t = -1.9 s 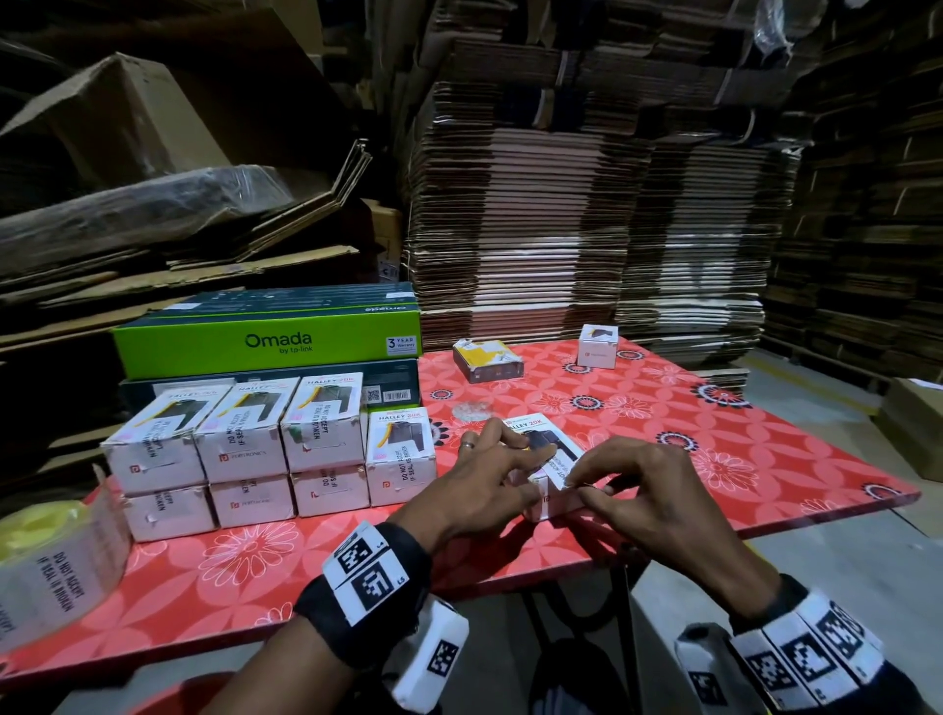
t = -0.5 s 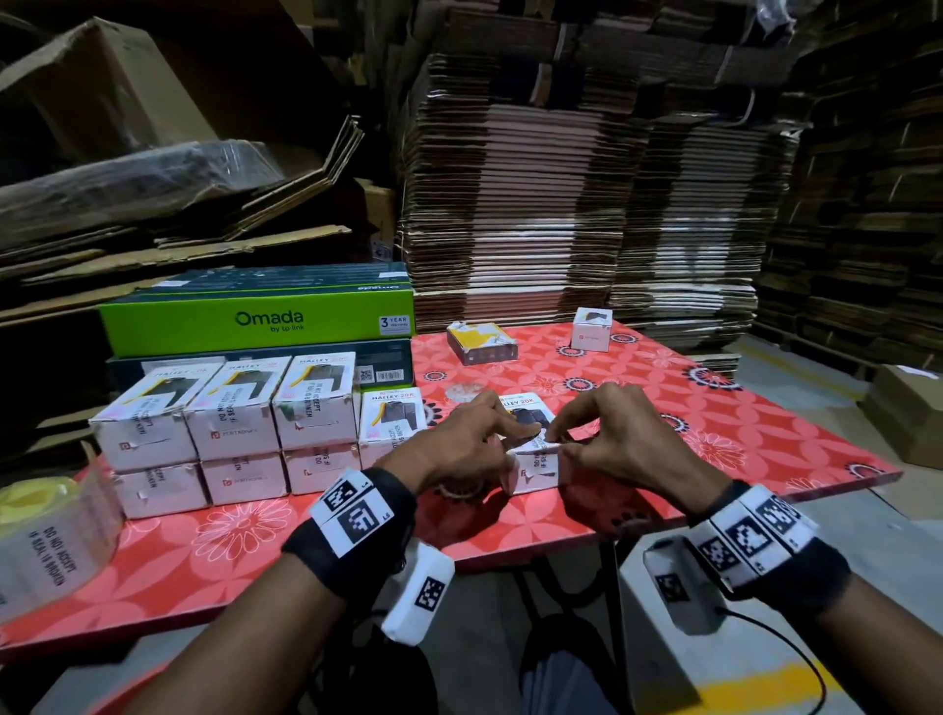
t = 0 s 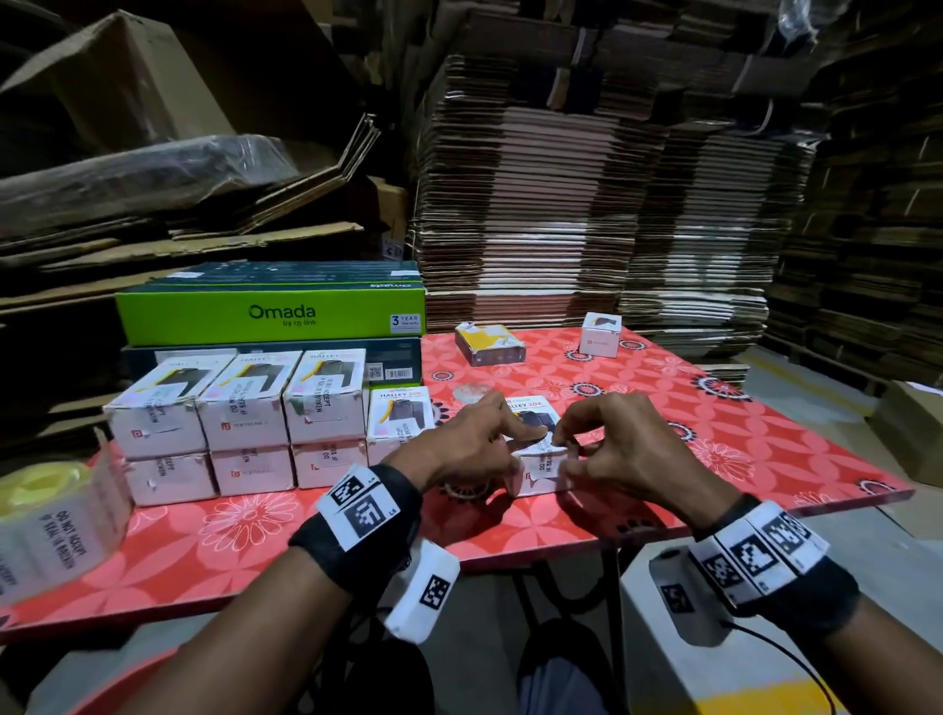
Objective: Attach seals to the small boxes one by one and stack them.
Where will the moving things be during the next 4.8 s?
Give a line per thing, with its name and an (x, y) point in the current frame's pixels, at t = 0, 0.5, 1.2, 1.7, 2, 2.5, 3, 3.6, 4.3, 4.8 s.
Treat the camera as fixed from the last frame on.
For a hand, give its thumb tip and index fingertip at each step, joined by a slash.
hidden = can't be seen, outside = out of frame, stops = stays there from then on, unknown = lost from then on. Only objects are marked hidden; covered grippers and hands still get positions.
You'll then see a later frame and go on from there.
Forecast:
left hand: (525, 469)/(543, 430) (522, 470)/(544, 430) (526, 468)/(544, 429) (525, 482)/(545, 429) (533, 470)/(535, 430) (527, 479)/(532, 429) (526, 475)/(532, 428) (523, 441)/(528, 427) (527, 419)/(524, 415) (525, 433)/(525, 418)
right hand: (562, 467)/(557, 450) (549, 479)/(553, 445) (537, 471)/(554, 444) (572, 467)/(552, 444) (544, 468)/(553, 446) (561, 461)/(552, 444) (573, 461)/(555, 444) (573, 451)/(549, 443) (552, 423)/(551, 433) (538, 446)/(536, 424)

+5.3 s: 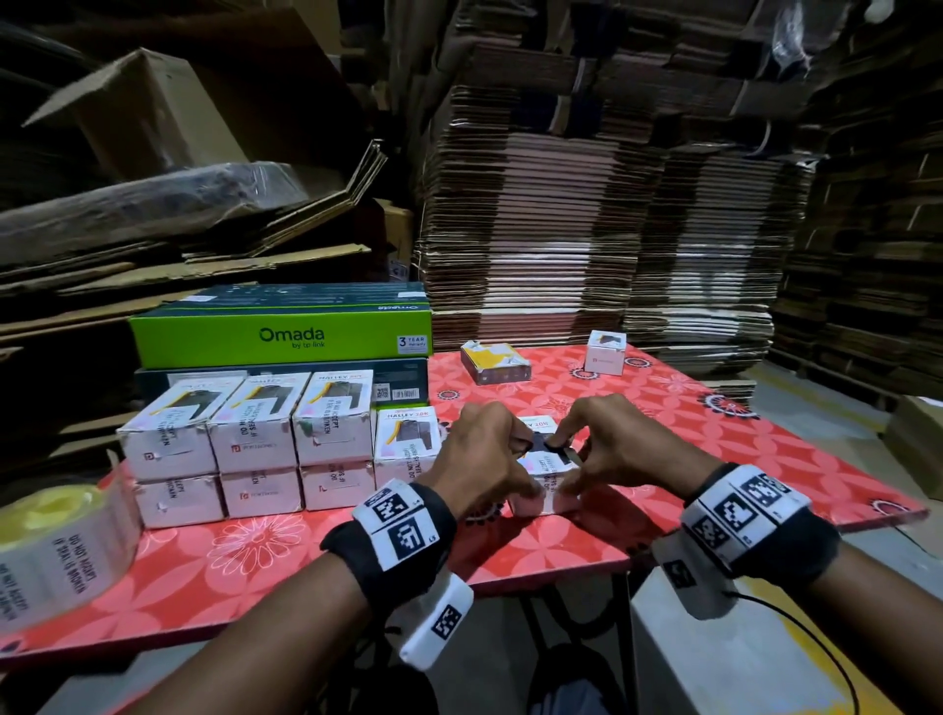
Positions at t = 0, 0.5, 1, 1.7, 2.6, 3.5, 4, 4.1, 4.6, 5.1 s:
left hand: (542, 487)/(526, 443) (535, 503)/(528, 437) (529, 491)/(530, 438) (534, 488)/(523, 427) (534, 494)/(515, 434) (528, 485)/(515, 434) (527, 484)/(515, 433) (531, 485)/(516, 434) (536, 489)/(516, 435) (532, 459)/(534, 408)
right hand: (558, 494)/(552, 445) (552, 480)/(552, 450) (546, 444)/(560, 451) (563, 447)/(552, 442) (544, 446)/(544, 455) (549, 446)/(555, 464) (569, 490)/(544, 459) (572, 477)/(556, 460) (562, 467)/(569, 482) (563, 441)/(581, 482)

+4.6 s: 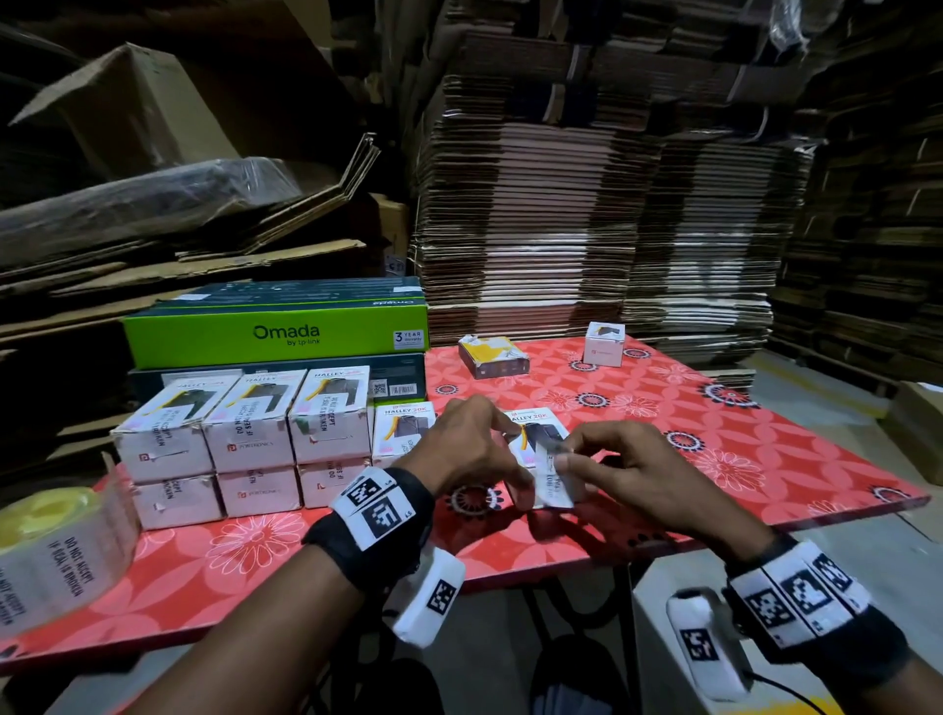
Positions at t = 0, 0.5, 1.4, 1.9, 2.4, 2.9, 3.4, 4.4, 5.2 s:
white printed seal sticker: (551, 475) (555, 450) (544, 431) (524, 426) (399, 485) (177, 653) outside hidden outside
left hand: (535, 482)/(515, 429) (531, 453)/(532, 401) (525, 405)/(528, 431) (507, 420)/(510, 434) (393, 491)/(391, 468) (179, 640)/(189, 625) outside outside outside
right hand: (561, 461)/(568, 476) (562, 434)/(580, 475) (565, 441)/(546, 403) (538, 430)/(535, 422) (416, 487)/(411, 462) (225, 634)/(208, 629) outside outside outside

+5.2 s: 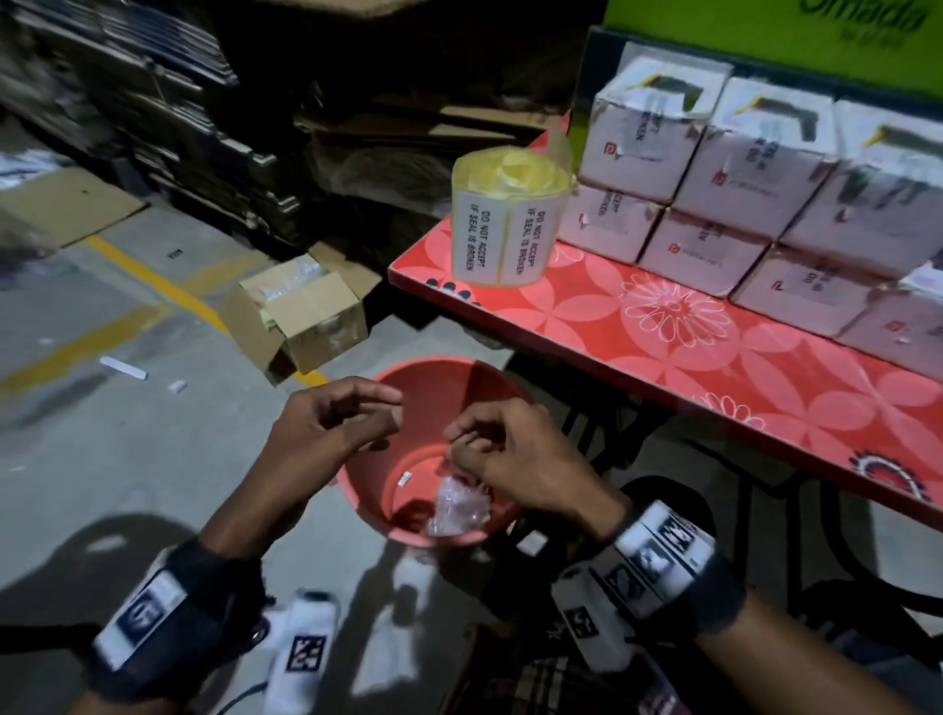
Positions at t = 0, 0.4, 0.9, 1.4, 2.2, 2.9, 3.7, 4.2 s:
white printed seal sticker: hidden hidden hidden hidden hidden (616, 248) (610, 259) (641, 246)
roll of seal stickers on yellow backing: (507, 215) (507, 215) (520, 215) (516, 223) (509, 217) (550, 239) (553, 241) (545, 235)
left hand: (398, 417)/(400, 403) (456, 290)/(451, 248) (573, 224)/(554, 110) (549, 218)/(570, 159) (539, 217)/(590, 156) (598, 204)/(591, 201) (577, 217)/(575, 237) (593, 194)/(562, 223)
right hand: (461, 449)/(448, 446) (526, 326)/(516, 308) (555, 237)/(565, 116) (576, 196)/(569, 141) (594, 228)/(584, 161) (634, 206)/(607, 186) (603, 228)/(593, 206) (667, 241)/(661, 223)

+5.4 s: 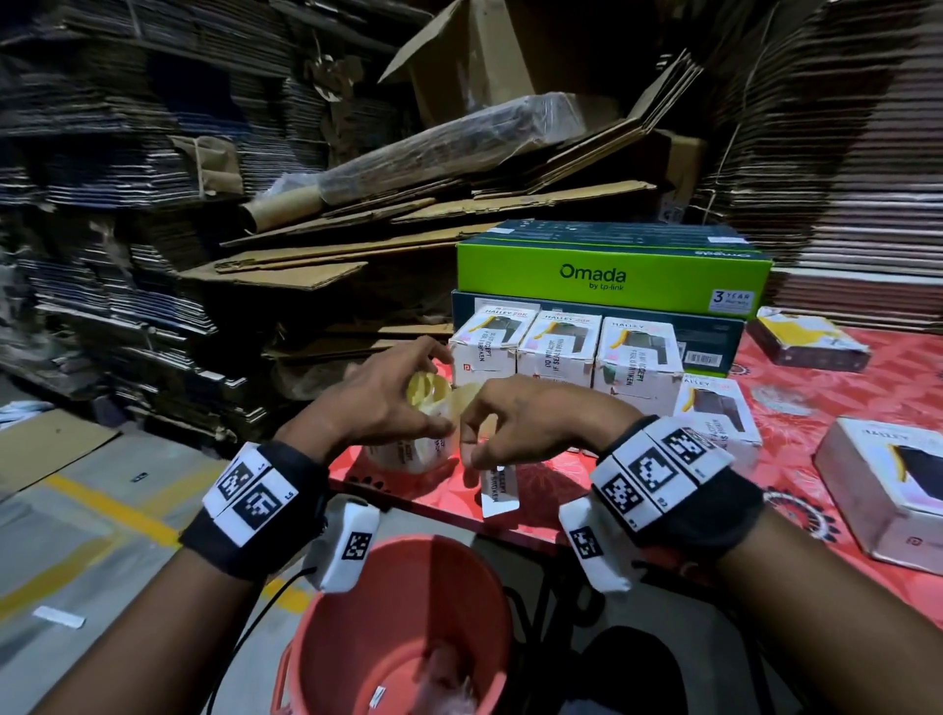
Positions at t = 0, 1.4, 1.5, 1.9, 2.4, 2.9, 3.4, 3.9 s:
small white product box: (886, 491) (886, 491) (886, 491) (886, 491) (886, 491) (886, 491) (930, 502) (929, 501)
white printed seal sticker: (500, 488) (588, 410) (613, 407) (751, 409) outside outside outside outside
left hand: (461, 435)/(451, 368) (574, 369)/(576, 359) (614, 384)/(611, 371) (743, 407)/(742, 360) (931, 431)/(942, 390) (919, 444)/outside (894, 512)/outside (903, 513)/outside
right hand: (470, 457)/(469, 451) (618, 393)/(597, 359) (650, 392)/(635, 356) (794, 425)/(793, 405) outside outside outside outside

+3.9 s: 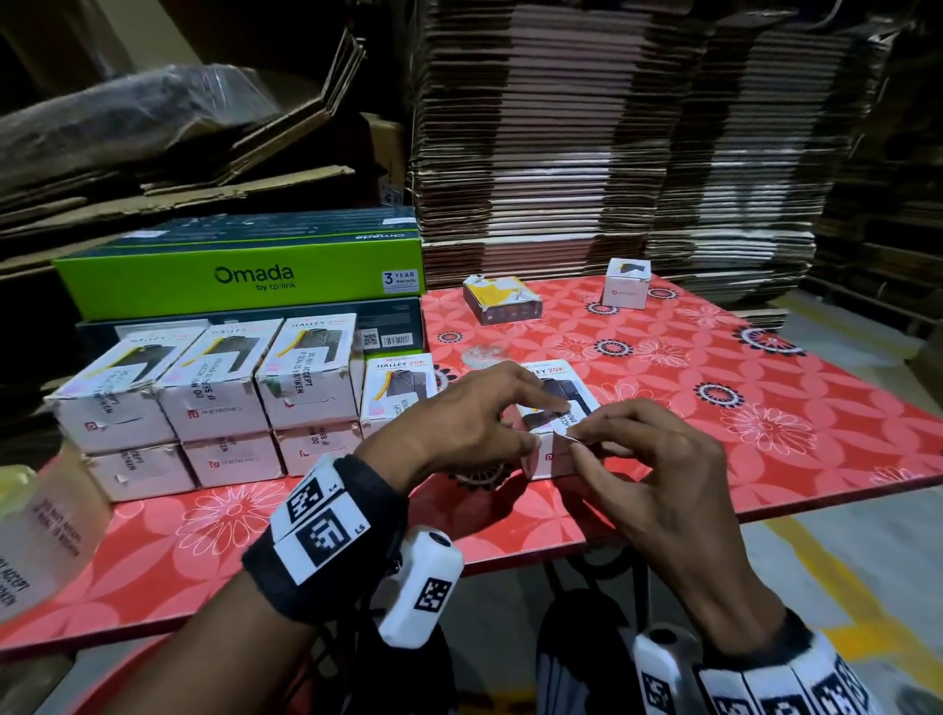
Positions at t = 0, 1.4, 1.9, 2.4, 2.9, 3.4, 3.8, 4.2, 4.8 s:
left hand: (536, 439)/(568, 403) (537, 443)/(554, 410) (533, 444)/(546, 414) (536, 446)/(546, 414) (536, 444)/(546, 411) (534, 450)/(550, 390) (535, 449)/(525, 344) (534, 446)/(530, 350) (547, 446)/(536, 364)
right hand: (576, 449)/(572, 440) (558, 447)/(581, 417) (565, 448)/(585, 419) (552, 463)/(587, 419) (560, 466)/(585, 417) (568, 418)/(552, 427) (565, 394)/(535, 399) (553, 399)/(537, 402) (577, 440)/(560, 380)

